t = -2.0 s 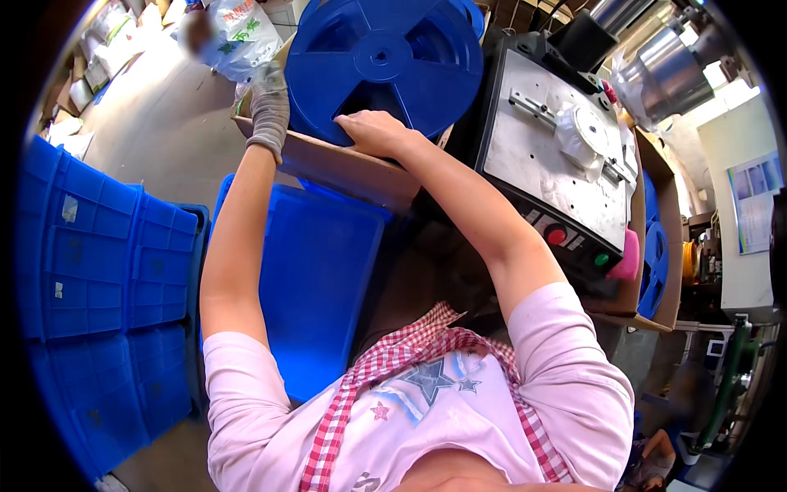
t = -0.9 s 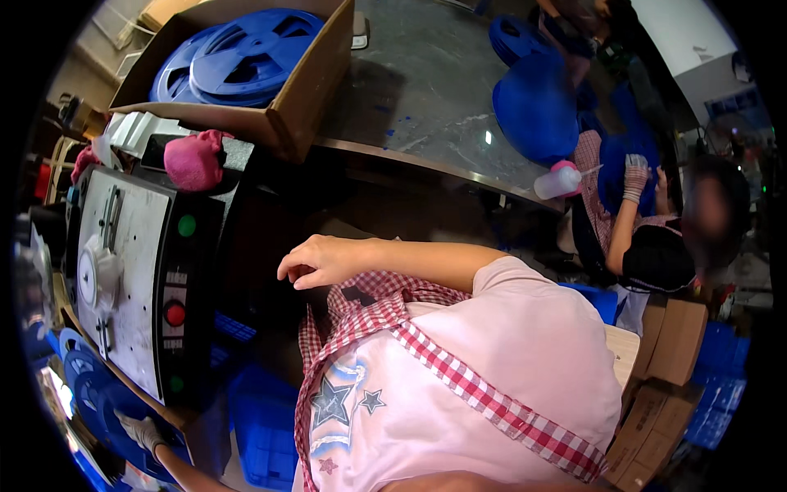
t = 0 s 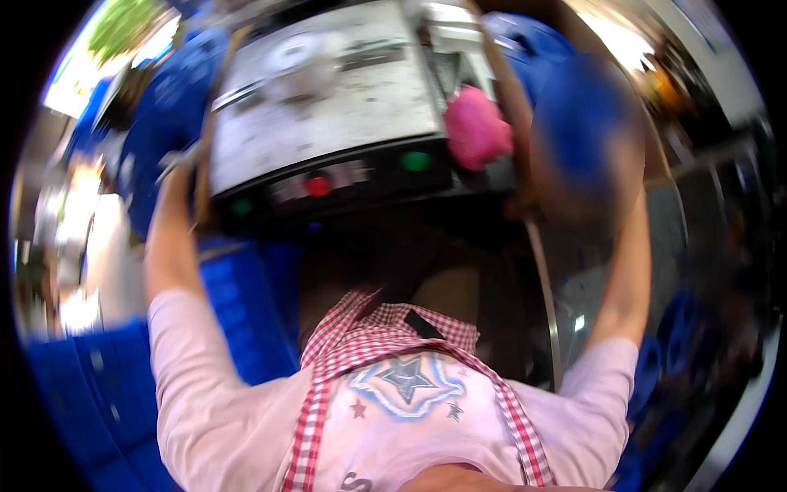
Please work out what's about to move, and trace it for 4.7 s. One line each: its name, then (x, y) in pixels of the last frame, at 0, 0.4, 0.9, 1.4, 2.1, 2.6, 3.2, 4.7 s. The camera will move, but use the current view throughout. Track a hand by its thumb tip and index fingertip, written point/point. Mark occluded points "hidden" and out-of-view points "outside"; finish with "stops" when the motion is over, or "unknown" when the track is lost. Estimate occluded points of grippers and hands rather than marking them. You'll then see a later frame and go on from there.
blue plastic reel half: (166, 133) (170, 164) (147, 160) (197, 261) (268, 283) (277, 259) (303, 239) (291, 73)
blue plastic reel half: (584, 123) (608, 100) (659, 146) (260, 263) (349, 266) (339, 263) (318, 209) (287, 47)
left hand: (203, 150)/(177, 160) (171, 154)/(160, 195) (151, 165)/(132, 180) (250, 300)/(226, 247) (291, 329)/(261, 248) (313, 295)/(308, 260) (285, 246)/(292, 209) (238, 224)/(212, 201)
right hand: (598, 137)/(617, 123) (613, 120)/(634, 107) (654, 196)/(634, 162) (263, 314)/(260, 246) (307, 313)/(308, 246) (309, 306)/(307, 239) (334, 287)/(316, 202) (449, 155)/(459, 103)

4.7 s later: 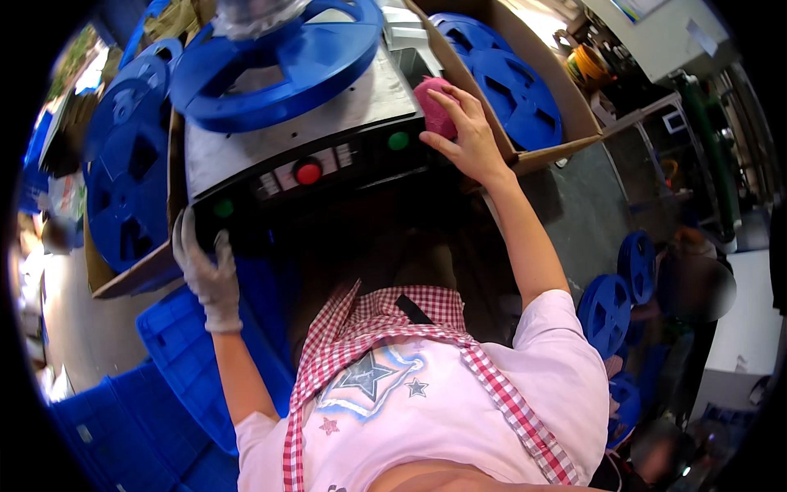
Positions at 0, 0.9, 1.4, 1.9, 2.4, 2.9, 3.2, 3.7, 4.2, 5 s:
blue plastic reel half: (277, 68) (276, 72) (244, 92) (187, 406) (289, 350) (259, 377) hidden hidden hidden hidden
blue plastic reel half: (273, 43) (271, 50) (233, 64) (169, 410) (281, 355) (252, 380) hidden hidden hidden hidden
blue plastic reel half: (125, 197) (125, 197) (125, 197) (125, 197) (125, 197) (125, 197) (143, 186) (130, 227) (310, 245) (324, 220)
blue plastic reel half: (516, 98) (581, 96) (598, 194) (582, 181) (552, 157) (558, 156) (581, 182) (504, 168) (409, 232) (404, 209)
left hand: (219, 232)/(190, 208) (257, 110)/(261, 69) (201, 107)/(209, 84) (188, 451)/(178, 438) (301, 357)/(294, 352) (140, 229)/(114, 222) (162, 170)/(129, 187) (132, 221)/(120, 193) (360, 273)/(323, 219) (365, 249)/(357, 225)
right hand: (425, 138)/(432, 92) (580, 114)/(573, 100) (595, 238)/(570, 207) (585, 232)/(542, 192) (555, 220)/(506, 187) (559, 216)/(521, 181) (569, 230)/(561, 182) (511, 232)/(474, 185) (384, 271)/(370, 205) (383, 244)/(373, 189)

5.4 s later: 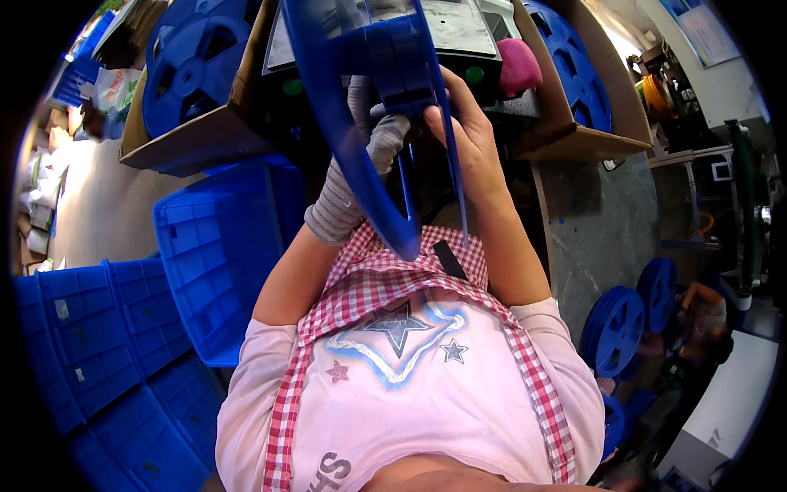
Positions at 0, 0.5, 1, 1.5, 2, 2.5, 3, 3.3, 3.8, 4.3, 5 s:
blue plastic reel half: (354, 84) (394, 68) (386, 42) outside outside outside outside outside outside (215, 240) (265, 280)
blue plastic reel half: (435, 84) (473, 62) (412, 10) outside outside outside outside outside outside (204, 238) (259, 282)
blue plastic reel half: (580, 84) (580, 84) (580, 84) (580, 84) (580, 84) (580, 84) (585, 101) (618, 82) (681, 145) (604, 135) (546, 89)
left hand: (410, 124)/(401, 89) (410, 121)/(368, 41) (322, 56)/(329, 26) (285, 12)/outside (280, 89)/(254, 45) (259, 116)/(244, 86) (254, 93)/(257, 54) (338, 14)/outside outside (201, 274)/(198, 270) (244, 236)/(235, 226)
right hand: (424, 113)/(427, 70) (430, 104)/(435, 51) (435, 53)/(427, 3) outside (486, 76)/(496, 22) (574, 77)/(590, 73) (595, 134)/(600, 105) (628, 102)/(638, 82) (674, 180)/(669, 154) (629, 181)/(598, 145) (589, 148)/(553, 123)

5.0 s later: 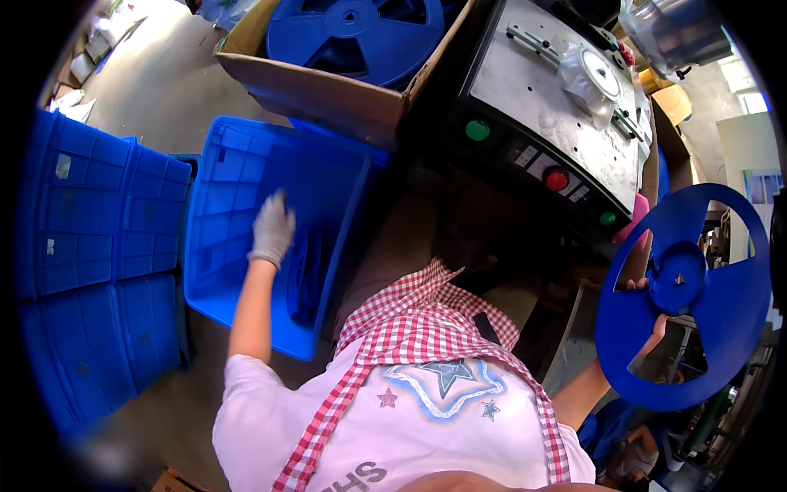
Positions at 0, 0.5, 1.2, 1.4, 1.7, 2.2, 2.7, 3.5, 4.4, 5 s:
blue plastic reel half: (350, 17) (349, 18) outside (471, 133) (464, 192) (502, 200) (527, 208) (525, 185) (576, 86) (578, 89)
blue plastic reel half: (678, 279) (684, 305) (669, 260) (629, 238) (563, 280) (591, 307) (603, 285) (592, 237) (599, 65) (598, 74)
left hand: (293, 213)/(286, 198) (371, 19)/(324, 4) outside (492, 223)/(509, 187) (510, 273)/(526, 233) (519, 263)/(535, 228) (543, 272)/(548, 233) (547, 267)/(556, 247) (521, 58)/(535, 50) (471, 125)/(492, 67)
right hand: (666, 316)/(653, 279) (660, 340)/(660, 306) (641, 283)/(635, 237) (583, 251)/(619, 217) (534, 313)/(545, 260) (570, 313)/(614, 266) (578, 293)/(586, 241) (575, 275)/(590, 222) (603, 78)/(612, 60) (597, 213)/(634, 183)

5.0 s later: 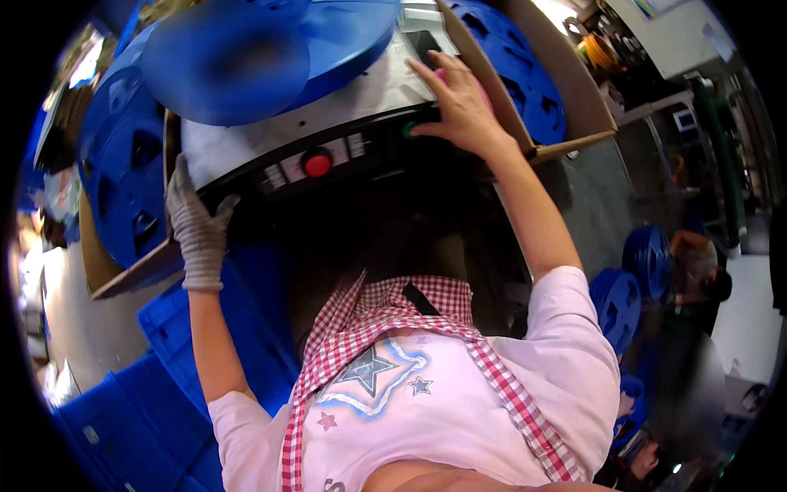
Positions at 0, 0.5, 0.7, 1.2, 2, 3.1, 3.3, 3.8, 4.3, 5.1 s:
blue plastic reel half: (280, 55) (280, 55) (280, 55) (280, 55) (210, 92) (255, 367) (255, 367) hidden hidden hidden
blue plastic reel half: (277, 27) (277, 27) (277, 27) (277, 27) (196, 65) (247, 371) (247, 371) hidden hidden hidden
blue plastic reel half: (123, 191) (123, 191) (123, 191) (123, 191) (123, 191) (123, 191) (123, 191) (143, 185) (92, 193) (262, 310)
blue plastic reel half: (526, 89) (522, 93) (526, 97) (552, 91) (525, 112) (501, 278) (510, 278) (574, 217) (530, 184) (339, 296)
left hand: (229, 194)/(184, 153) (210, 247)/(185, 216) (203, 262)/(185, 230) (231, 149)/(228, 91) (160, 129)/(170, 98) (235, 338)/(230, 336) (144, 240)/(132, 220) (163, 165)/(130, 193) (92, 191)/(94, 183) (338, 317)/(341, 299)
right hand: (415, 127)/(410, 62) (522, 96)/(540, 86) (523, 109)/(542, 97) (583, 111)/(574, 80) (530, 119)/(546, 107) (492, 299)/(481, 219) (513, 331)/(489, 237) (575, 270)/(556, 220) (535, 218)/(511, 199) (370, 347)/(349, 285)

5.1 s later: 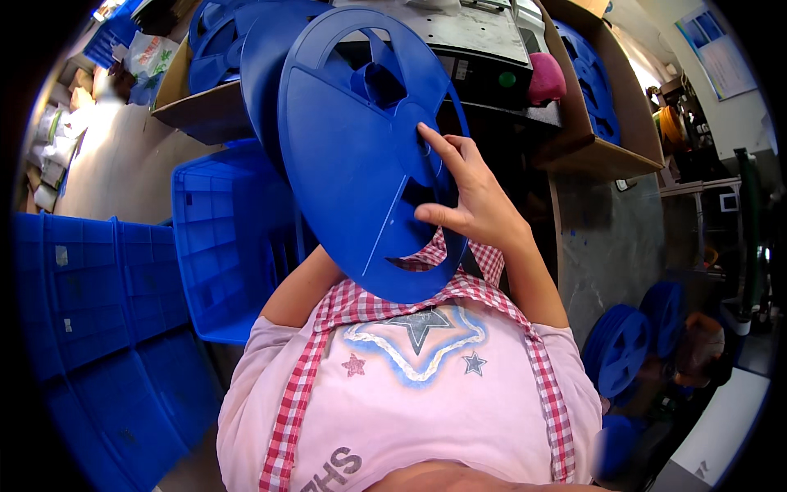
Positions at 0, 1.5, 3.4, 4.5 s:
blue plastic reel half: (338, 98) (404, 88) outside outside
blue plastic reel half: (408, 138) (466, 81) outside outside
left hand: (399, 155)/(408, 144) (430, 133)/(395, 78) (348, 5)/outside (405, 2)/outside
right hand: (413, 209)/(421, 134) (446, 115)/(448, 79) outside (441, 206)/(439, 188)

